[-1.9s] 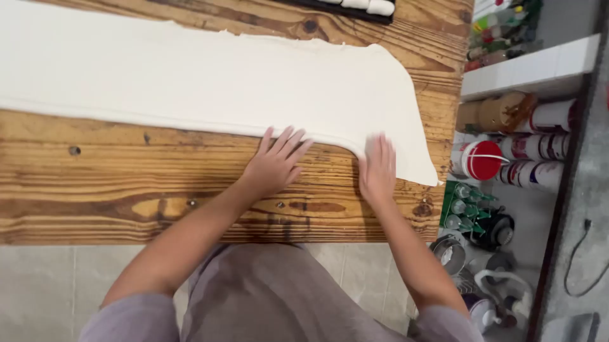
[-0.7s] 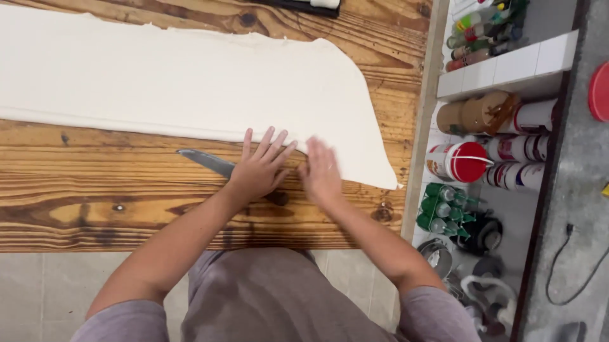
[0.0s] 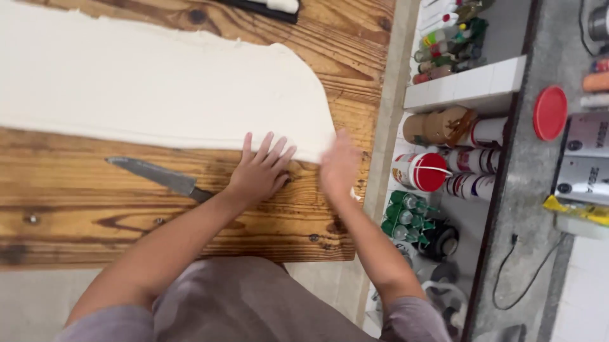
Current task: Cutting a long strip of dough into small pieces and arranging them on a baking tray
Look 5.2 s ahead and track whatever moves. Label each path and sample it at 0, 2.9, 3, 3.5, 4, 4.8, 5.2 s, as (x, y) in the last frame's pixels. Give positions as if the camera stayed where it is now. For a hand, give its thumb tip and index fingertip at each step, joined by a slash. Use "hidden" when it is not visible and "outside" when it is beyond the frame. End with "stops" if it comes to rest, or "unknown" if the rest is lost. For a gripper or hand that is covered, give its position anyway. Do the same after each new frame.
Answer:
kitchen knife: (164, 178) outside outside outside (142, 163) (398, 229) (377, 221)
long dough sheet: (167, 85) (123, 53) stops
left hand: (288, 176)/(296, 148) outside outside outside (112, 183)/(97, 151) (334, 204)/(348, 184) (331, 205)/(343, 183)
right hand: (333, 152)/(344, 133) outside outside outside (218, 162)/(178, 153) (373, 242)/(378, 209) (346, 231)/(359, 199)

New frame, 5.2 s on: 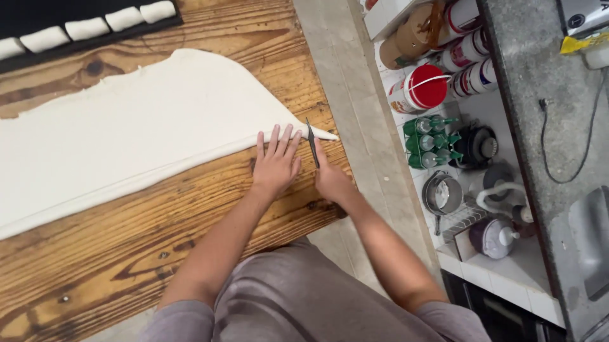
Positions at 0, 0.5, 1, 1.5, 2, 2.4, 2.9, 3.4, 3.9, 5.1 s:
kitchen knife: (313, 147) (332, 122) (207, 211) outside outside outside outside outside outside outside
tapered dough scrap: (324, 135) (320, 133) (175, 244) outside outside outside hidden hidden hidden hidden
left hand: (300, 161)/(301, 135) (256, 201)/(252, 175) (160, 235)/(170, 230) outside outside outside outside outside outside outside
right hand: (317, 176)/(314, 141) (329, 138)/(340, 141) (204, 238)/(210, 210) outside outside outside outside outside outside outside

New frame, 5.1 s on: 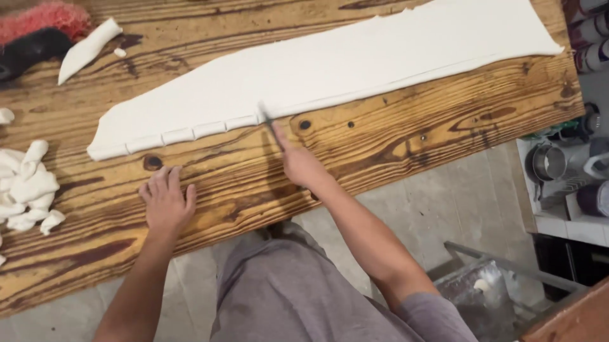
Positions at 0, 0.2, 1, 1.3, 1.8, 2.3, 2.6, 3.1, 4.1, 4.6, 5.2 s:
kitchen knife: (272, 128) (294, 121) (373, 96) (394, 89) (440, 75) (484, 59) (507, 59) (555, 40) (566, 73) (514, 84) (519, 93)
left hand: (193, 190)/(178, 169) (192, 189)/(176, 168) (264, 162)/(255, 152) (343, 160)/(330, 144) (346, 158)/(334, 144) (363, 146)/(350, 135) (431, 128)/(425, 112) (469, 131)/(463, 119) (467, 137)/(460, 127) (423, 194)/(413, 189) (337, 228)/(332, 220)
right hand: (287, 158)/(280, 123) (307, 153)/(299, 121) (393, 129)/(386, 95) (420, 119)/(411, 86) (461, 99)/(459, 69) (505, 90)/(499, 58) (530, 80)/(527, 52) (582, 63)/(575, 40) (592, 86)/(585, 65) (539, 95)/(542, 79) (412, 156)/(411, 135)

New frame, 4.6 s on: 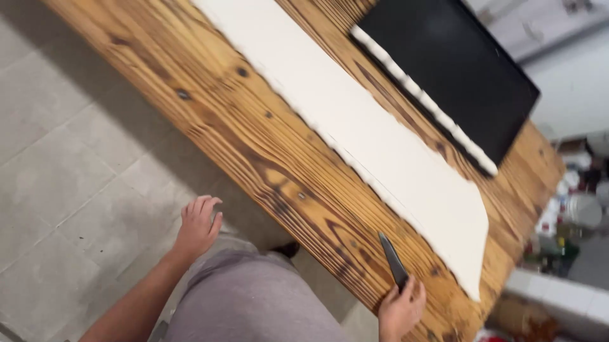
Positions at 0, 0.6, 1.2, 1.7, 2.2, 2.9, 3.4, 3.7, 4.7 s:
kitchen knife: (395, 264) (390, 276) stops
small rolled dough piece: hidden outside outside outside outside outside (290, 7) (372, 30) (367, 30)
small rolled dough piece: outside outside outside outside outside outside (326, 49) (390, 33) (383, 44)
left hand: (220, 215)/(220, 203) (127, 127)/(136, 121) outside outside outside outside (285, 10)/(294, 5) (366, 32)/(373, 29) (172, 15)/outside
right hand: (397, 288)/(411, 277) (253, 179)/(272, 166) outside outside outside outside (318, 53)/(326, 43) (388, 36)/(389, 30) (191, 35)/(208, 16)

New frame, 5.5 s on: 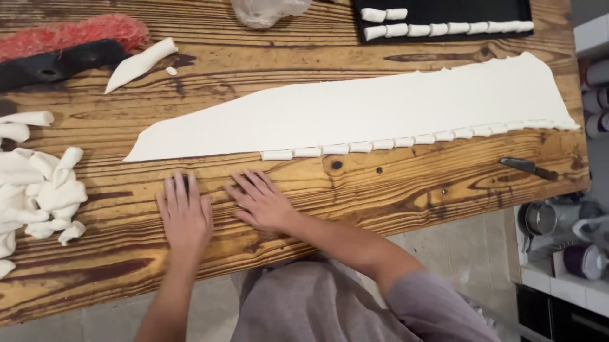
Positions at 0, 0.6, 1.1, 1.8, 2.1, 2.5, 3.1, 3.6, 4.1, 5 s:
small rolled dough piece: (183, 195) (246, 176) outside outside stops
small rolled dough piece: (252, 195) (322, 168) outside outside stops
small rolled dough piece: (277, 155) (277, 155) (277, 155) (277, 155) (279, 153) (269, 187) (278, 211) (359, 10) outside hidden
small rolled dough piece: (307, 152) (307, 152) (307, 152) (307, 152) (307, 149) (300, 180) (335, 199) (396, 16) outside hidden
small rolled dough piece: (335, 149) (335, 149) (335, 149) (335, 149) (335, 149) (335, 149) (335, 149) (335, 149) (335, 149) (337, 163)
small rolled dough piece: (361, 147) (361, 147) (361, 147) (361, 147) (361, 147) (361, 147) (361, 147) (361, 147) (361, 147) (353, 161)
left hand: (204, 197)/(192, 173) (252, 163)/(241, 169) (368, 2)/outside (365, 109)/(364, 96) (307, 174)/(295, 155) (270, 199)/(272, 181) (286, 208)/(281, 204) (369, 14)/(370, 1) outside (330, 168)/(333, 157)
right hand: (231, 215)/(224, 186) (323, 165)/(310, 169) outside (390, 95)/(386, 82) (322, 183)/(317, 154) (311, 181)/(303, 174) (340, 195)/(333, 186) (409, 16)/(409, 3) outside (360, 163)/(350, 156)

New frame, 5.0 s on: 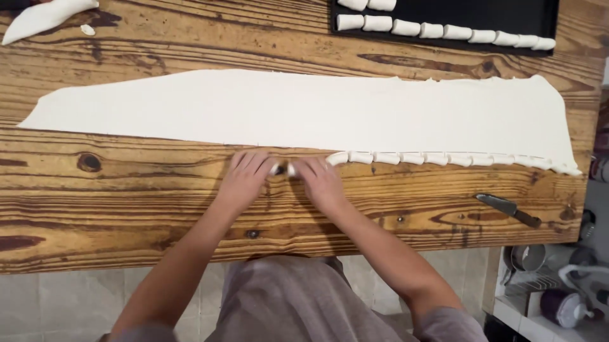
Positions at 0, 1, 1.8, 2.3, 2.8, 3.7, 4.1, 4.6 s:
small rolled dough piece: (272, 169) (347, 176) hidden hidden hidden outside stops
small rolled dough piece: (295, 170) (298, 199) hidden hidden hidden outside stops
small rolled dough piece: (337, 159) (337, 159) (337, 159) (357, 162) (321, 183) (265, 157) (247, 194) hidden
small rolled dough piece: (361, 158) (361, 158) (361, 158) (361, 158) (331, 182) (352, 172) (373, 188) hidden
left hand: (265, 173)/(272, 161) (335, 178)/(342, 172) unknown
right hand: (303, 174)/(293, 164) (311, 196)/(299, 184) unknown

